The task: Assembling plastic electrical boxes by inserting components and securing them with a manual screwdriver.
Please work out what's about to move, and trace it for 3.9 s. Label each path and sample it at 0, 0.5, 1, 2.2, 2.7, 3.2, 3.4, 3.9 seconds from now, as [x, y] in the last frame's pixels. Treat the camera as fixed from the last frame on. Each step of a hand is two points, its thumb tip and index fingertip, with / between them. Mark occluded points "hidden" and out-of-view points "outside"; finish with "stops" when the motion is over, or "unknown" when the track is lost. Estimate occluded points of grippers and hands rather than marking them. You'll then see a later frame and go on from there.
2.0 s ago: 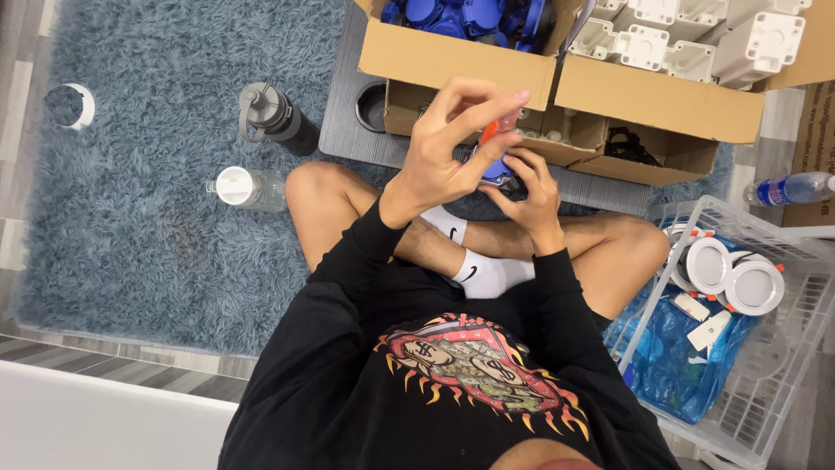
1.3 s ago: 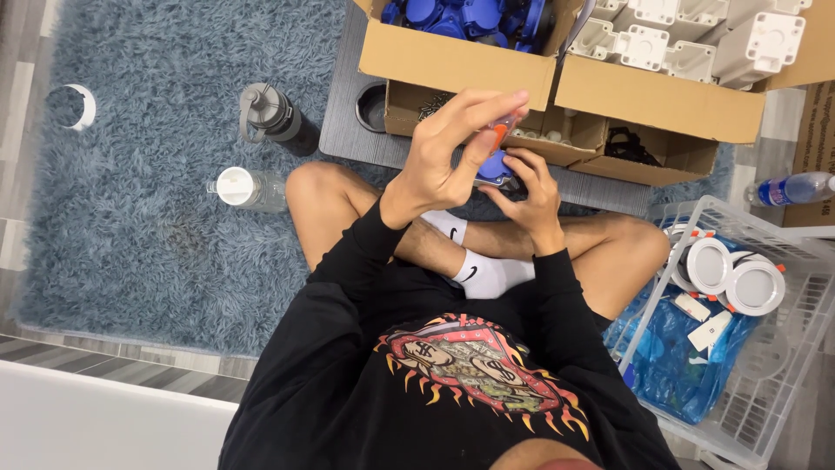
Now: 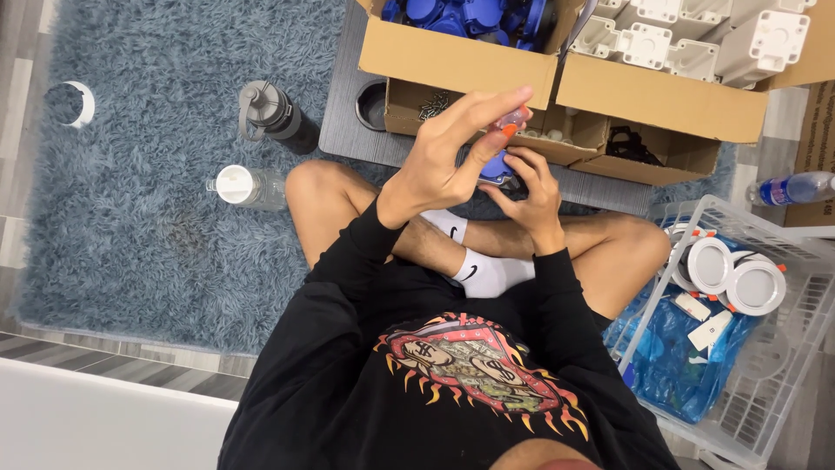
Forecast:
orange-handled screwdriver: [506, 127] [503, 129] [464, 104] [406, 124] [411, 194] stops
left hand: [506, 138]/[523, 94] [507, 146]/[523, 96] [486, 125]/[471, 91] [423, 133]/[370, 130] [402, 199]/[335, 176] [412, 199]/[352, 170] stops
right hand: [484, 184]/[507, 156] [484, 184]/[506, 154] [482, 182]/[506, 154] [484, 184]/[509, 152] [503, 210]/[519, 189] [521, 212]/[525, 207] [521, 213]/[524, 208] [515, 217]/[521, 208]

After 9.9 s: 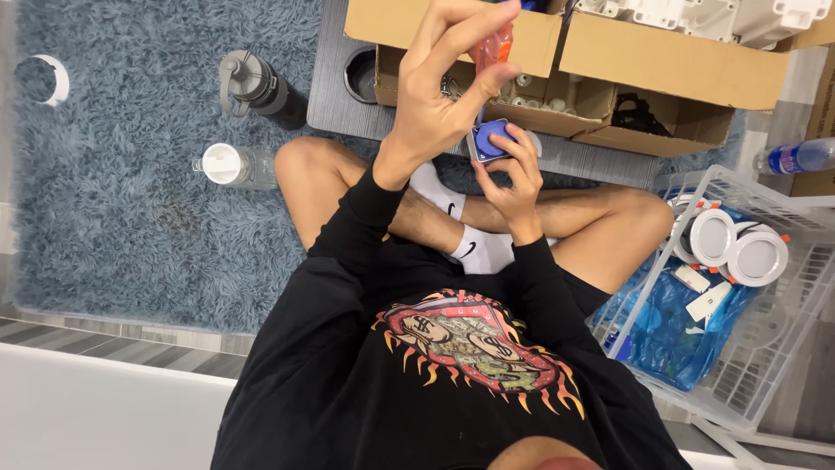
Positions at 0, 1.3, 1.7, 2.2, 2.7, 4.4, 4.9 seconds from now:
orange-handled screwdriver: [492, 60] [508, 72] [499, 59] [500, 60] [503, 65] [490, 77] [486, 81]
left hand: [520, 69]/[513, 12] [505, 66]/[524, 19] [505, 67]/[515, 11] [509, 69]/[515, 12] [503, 66]/[522, 18] [495, 64]/[504, 41] unknown

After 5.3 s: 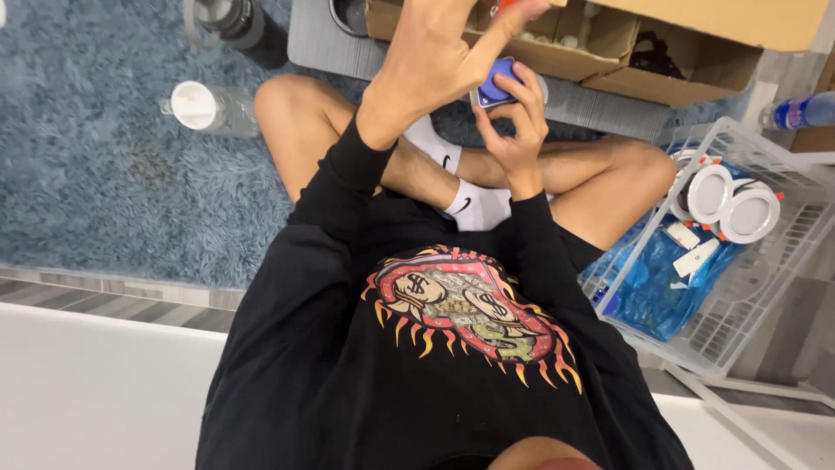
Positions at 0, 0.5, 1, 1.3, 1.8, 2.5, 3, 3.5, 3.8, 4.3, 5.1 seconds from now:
orange-handled screwdriver: [502, 8] outside outside outside outside [486, 239] [477, 245] [483, 216] [487, 195] stops
white electrical box with blue socket cover: [496, 84] [493, 79] [491, 77] [494, 76] [494, 81] [498, 81] [510, 140] [483, 176] [479, 170] [483, 162] [491, 154]
left hand: [538, 24]/outside outside [523, 5]/outside [513, 6]/outside outside [481, 245]/[500, 232] [472, 255]/[487, 234] [454, 156]/[480, 145] [468, 177]/[473, 136] [457, 170]/[471, 131] [474, 183]/[480, 118]
right hand: [477, 104]/[492, 119] [478, 102]/[492, 118] [477, 100]/[492, 114] [478, 101]/[493, 116] [479, 104]/[493, 120] [472, 98]/[518, 63] [500, 153]/[538, 110] [478, 199]/[505, 154] [480, 189]/[508, 133] [481, 182]/[496, 145] [494, 166]/[508, 129]

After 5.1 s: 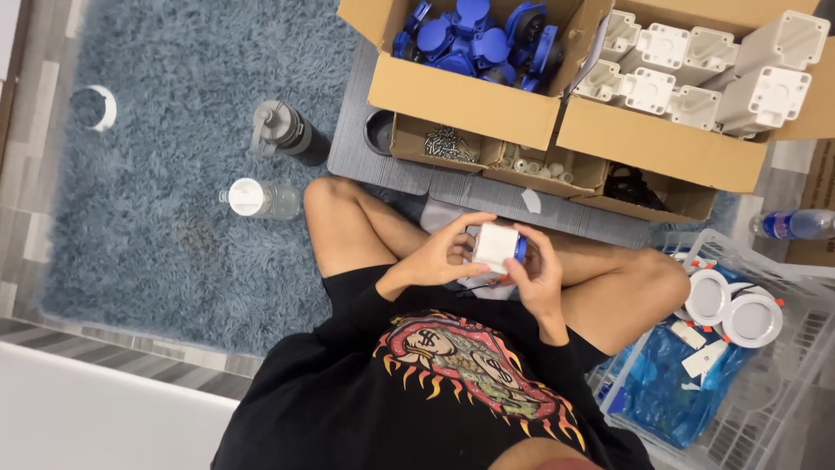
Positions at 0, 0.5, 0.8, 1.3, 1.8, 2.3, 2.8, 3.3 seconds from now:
white electrical box with blue socket cover: [500, 247] [495, 245] [496, 249] [500, 249] [500, 247] [494, 252] [654, 277] [703, 434]
left hand: [485, 271]/[491, 217] [487, 265]/[491, 218] [488, 263]/[494, 221] [492, 269]/[496, 221] [492, 271]/[493, 218] [487, 255]/[495, 226] [488, 259]/[495, 225] [493, 268]/[502, 242]
right hand: [502, 258]/[514, 227] [509, 260]/[509, 225] [501, 268]/[515, 232] [500, 263]/[510, 230] [500, 263]/[518, 222] [488, 273]/[507, 233] [644, 292]/[683, 267] [692, 431]/[725, 427]

